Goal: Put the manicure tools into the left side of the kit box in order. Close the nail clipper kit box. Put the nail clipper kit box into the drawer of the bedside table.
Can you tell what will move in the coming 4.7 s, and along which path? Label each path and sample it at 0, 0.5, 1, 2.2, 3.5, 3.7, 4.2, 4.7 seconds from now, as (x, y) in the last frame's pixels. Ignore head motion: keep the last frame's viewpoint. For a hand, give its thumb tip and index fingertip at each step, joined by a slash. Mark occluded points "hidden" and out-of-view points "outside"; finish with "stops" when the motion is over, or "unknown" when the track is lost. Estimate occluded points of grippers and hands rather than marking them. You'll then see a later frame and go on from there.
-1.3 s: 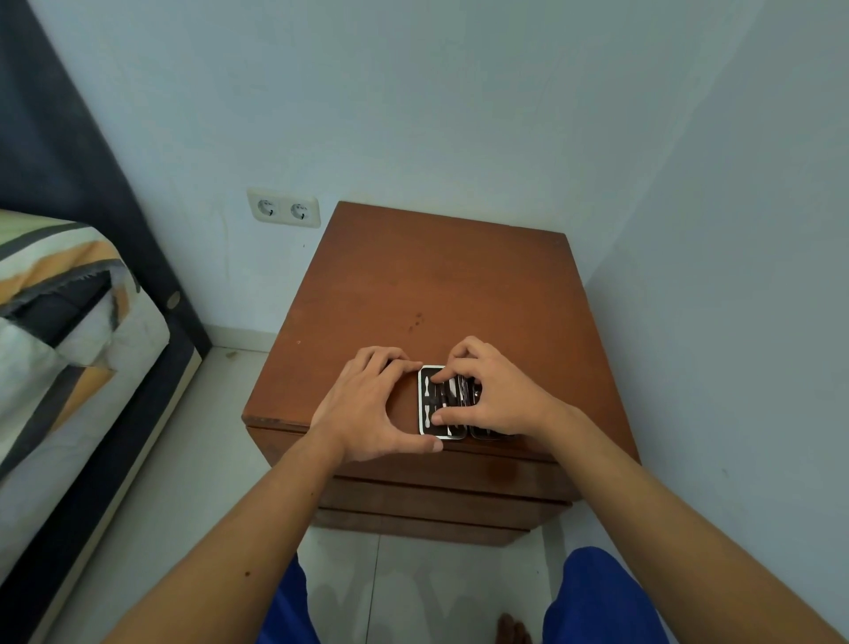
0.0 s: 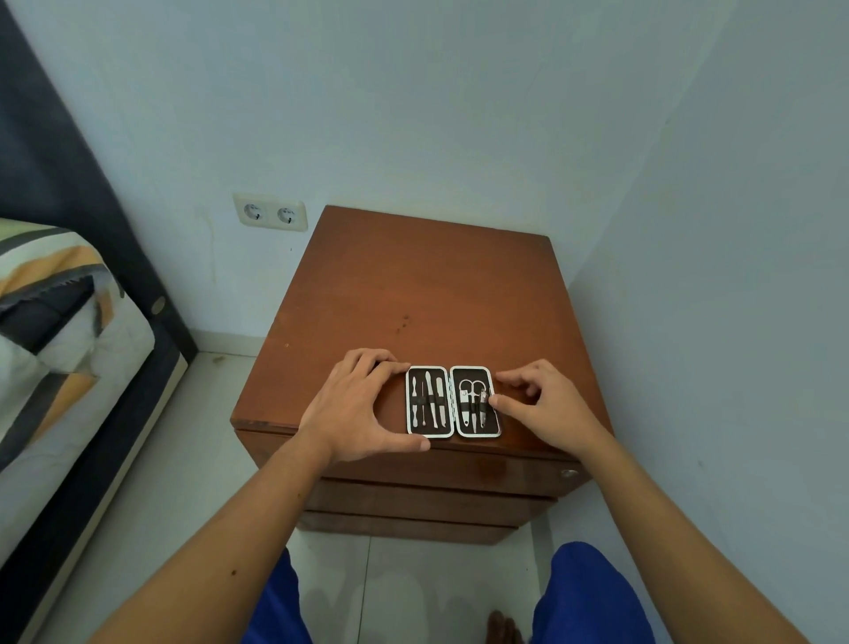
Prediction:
checkered manicure kit box: (454, 401) (456, 386) (459, 382) (431, 397) stops
wooden drawer: (418, 467) (418, 467) (418, 467) (418, 467) (424, 477) (422, 490) (419, 560) (419, 617)
left hand: (429, 441)/(407, 361) (433, 441)/(408, 360) (429, 438)/(419, 374) (419, 398)/(412, 372) (295, 444)/(252, 409) (291, 458)/(251, 423) (261, 543)/(213, 494) (234, 627)/(187, 561)
right hand: (492, 399)/(495, 377) (487, 387)/(483, 354) (470, 380)/(463, 360) (442, 408)/(444, 378) (560, 468)/(596, 454) (565, 485)/(598, 470) (585, 577)/(621, 542) outside/(639, 622)

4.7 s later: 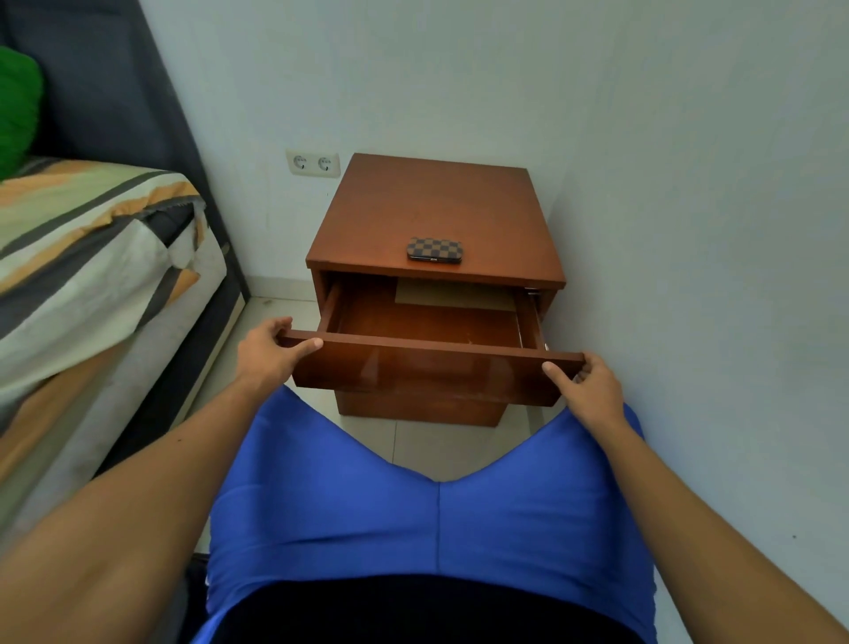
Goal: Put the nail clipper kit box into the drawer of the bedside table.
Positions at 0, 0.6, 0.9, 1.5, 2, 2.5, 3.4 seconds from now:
checkered manicure kit box: (435, 251) (435, 251) (435, 251) (432, 266) (422, 333) (418, 301) hidden
wooden drawer: (430, 369) (426, 370) (426, 370) (426, 370) (426, 370) (426, 370) (428, 323)
left hand: (322, 342)/(290, 321) (356, 275)/(327, 251) (389, 247)/(369, 225) (394, 240)/(381, 220) stops
right hand: (545, 366)/(568, 359) (494, 296)/(527, 269) (449, 263)/(475, 234) (432, 283)/(442, 258) (422, 348)/(430, 322) (427, 323)/(429, 286) (439, 296)/(455, 247)

